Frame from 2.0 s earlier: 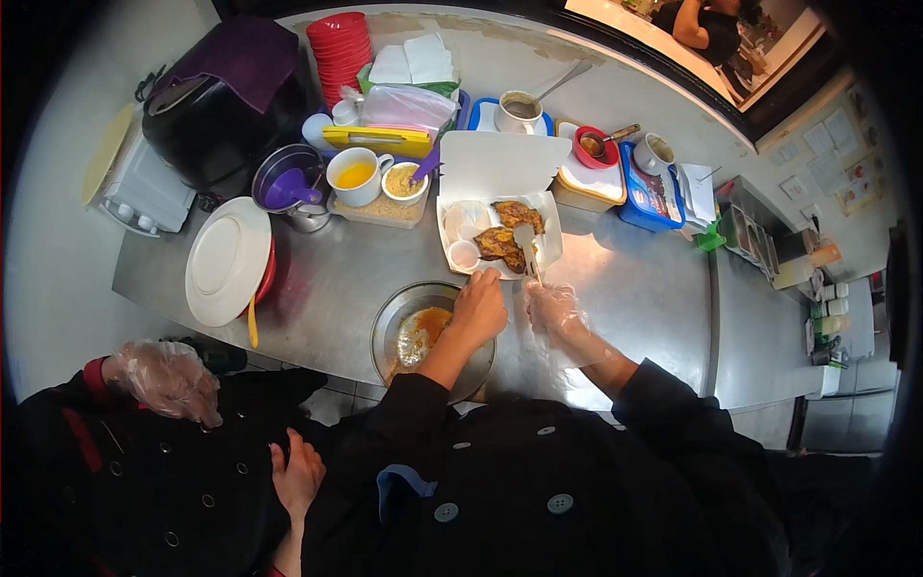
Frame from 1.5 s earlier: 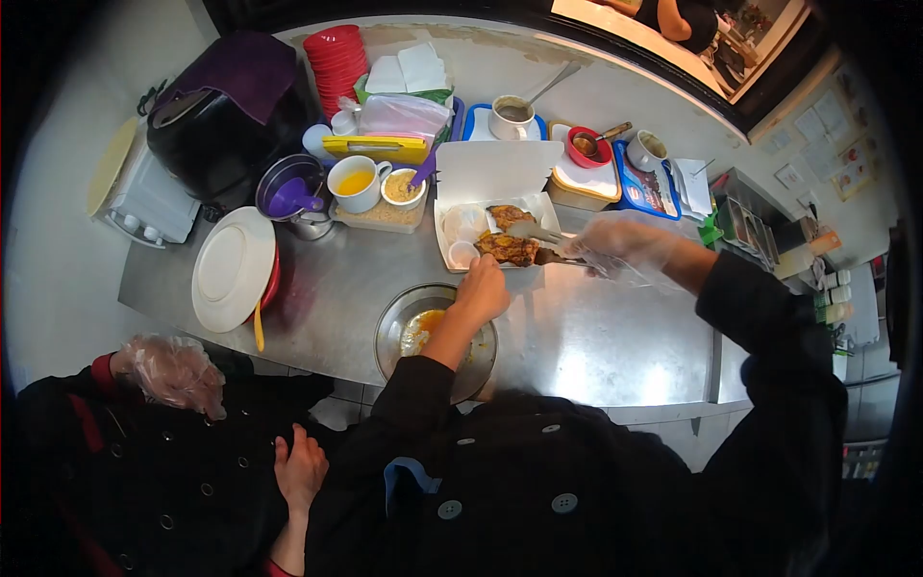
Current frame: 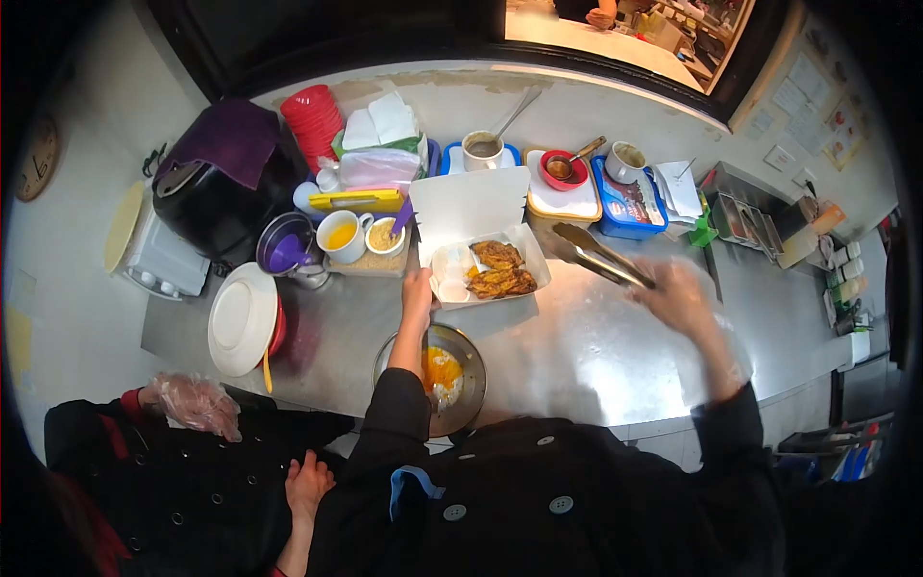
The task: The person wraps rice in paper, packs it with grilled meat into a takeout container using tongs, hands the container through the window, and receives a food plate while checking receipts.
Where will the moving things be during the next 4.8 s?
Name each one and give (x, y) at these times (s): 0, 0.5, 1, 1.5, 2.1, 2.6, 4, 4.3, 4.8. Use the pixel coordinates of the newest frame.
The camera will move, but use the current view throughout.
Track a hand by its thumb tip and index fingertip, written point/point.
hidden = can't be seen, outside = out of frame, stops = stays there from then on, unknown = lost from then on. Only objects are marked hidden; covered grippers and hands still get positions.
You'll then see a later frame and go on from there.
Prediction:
white takeout container: (477, 245) (517, 212) (577, 16) (614, 17) stops
metal tongs: (603, 258) (689, 299) (701, 304) (703, 293) (592, 343) (517, 381) outside outside outside
grilled meat piece: (500, 283) (544, 258) (594, 33) hidden hidden hidden hidden hidden hidden
round metal plate with orange sauce: (434, 379) (434, 379) (434, 379) (434, 379) (434, 379) (427, 378) outside outside outside
left hand: (426, 267)/(436, 275) (441, 260)/(460, 242) (551, 40)/(539, 45) (605, 49)/(591, 52) (379, 439)/(376, 446) (450, 495)/(442, 493) (424, 573)/(427, 571) outside outside
right hand: (635, 295)/(637, 265) (699, 338)/(700, 326) (706, 342)/(709, 336) (710, 333)/(708, 330) (628, 360)/(619, 366) (545, 390)/(547, 391) outside outside outside

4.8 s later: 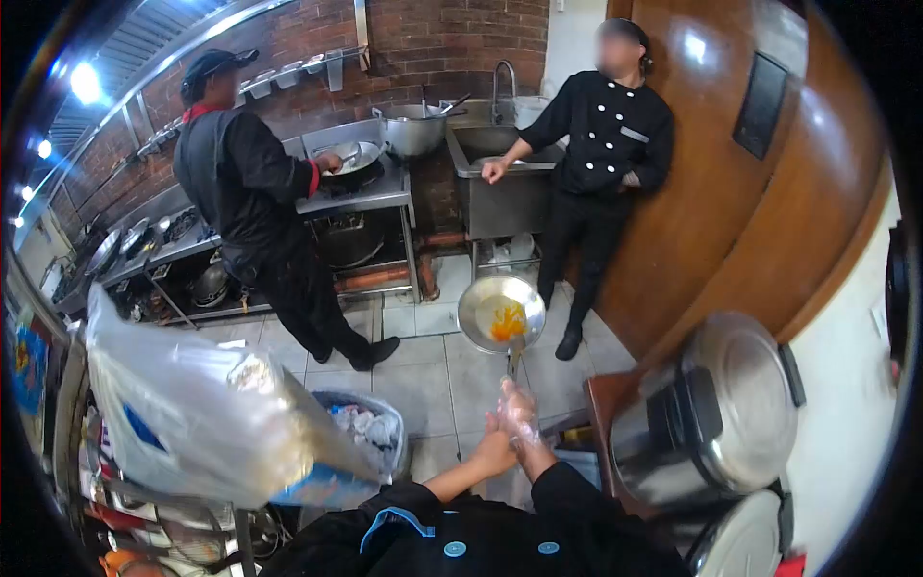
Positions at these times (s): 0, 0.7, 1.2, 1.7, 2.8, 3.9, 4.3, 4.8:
metal tongs: (513, 366) hidden hidden (322, 530) hidden hidden hidden hidden
round metal plate with orange sauce: (500, 313) (500, 154) hidden hidden hidden hidden hidden hidden
left hand: (515, 451)/(520, 415) (397, 387)/(396, 392) (451, 414)/(453, 421) (485, 541)/(488, 540) outside outside outside outside
right hand: (507, 382)/(502, 395) (493, 159)/(493, 161) (392, 191)/(396, 200) (325, 481)/(338, 499) unknown

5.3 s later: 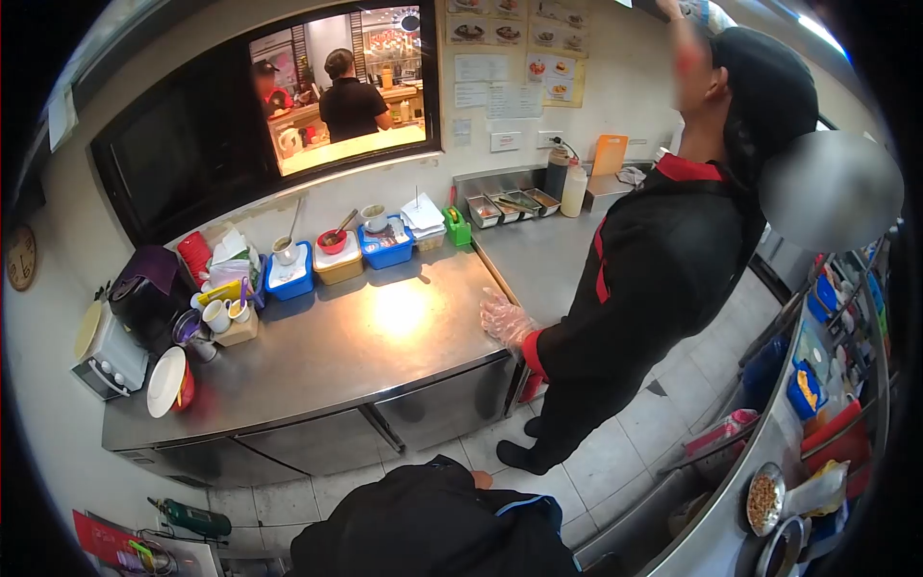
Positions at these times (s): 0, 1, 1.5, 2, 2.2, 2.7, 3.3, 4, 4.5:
left hand: (497, 493)/(497, 491) (421, 364)/(429, 355) (302, 359)/(289, 349) unknown
right hand: (710, 561)/(710, 561) (496, 372)/(498, 370) (480, 282)/(479, 279) unknown

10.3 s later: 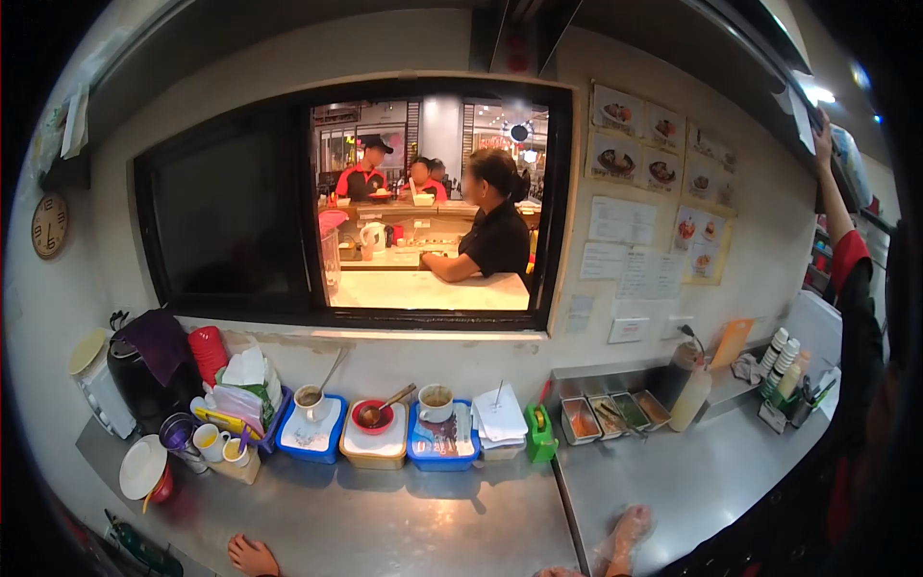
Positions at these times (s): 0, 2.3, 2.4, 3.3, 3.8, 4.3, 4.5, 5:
handwritten paper receipts: (799, 115) (601, 256) (554, 334) (430, 526) (433, 524) stops
right hand: (638, 506)/(636, 510) (606, 339)/(606, 340) (592, 376)/(589, 376) outside/(434, 547) (432, 563)/(441, 529) (428, 562)/(453, 521) (432, 561)/(456, 522) (447, 555)/(455, 550)

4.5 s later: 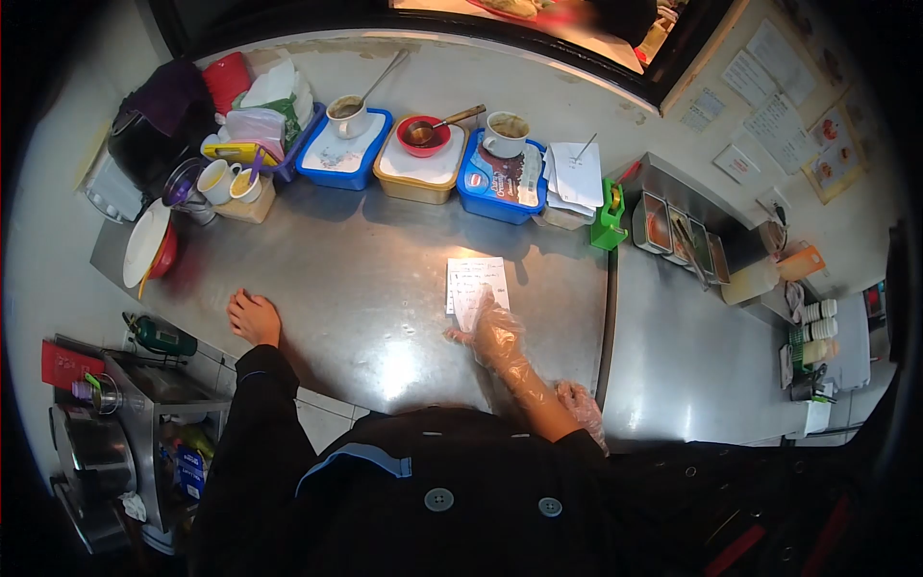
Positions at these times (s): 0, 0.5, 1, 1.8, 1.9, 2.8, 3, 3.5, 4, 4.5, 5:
handwritten paper receipts: (477, 287) (478, 287) (492, 268) stops
red plate of food: (516, 7) (516, 7) (516, 7) (540, 11) (539, 20) (700, 301) (704, 346) (701, 371) stops
right hand: (452, 335)/(493, 289) (470, 330)/(482, 326) (538, 204)/(528, 202) (554, 37)/(550, 34) (555, 49)/(554, 45) (676, 339)/(684, 339) (676, 372)/(683, 375) (679, 399)/(687, 410) (702, 343)/(719, 344) (704, 266)/(708, 258) (656, 260)/(658, 261)

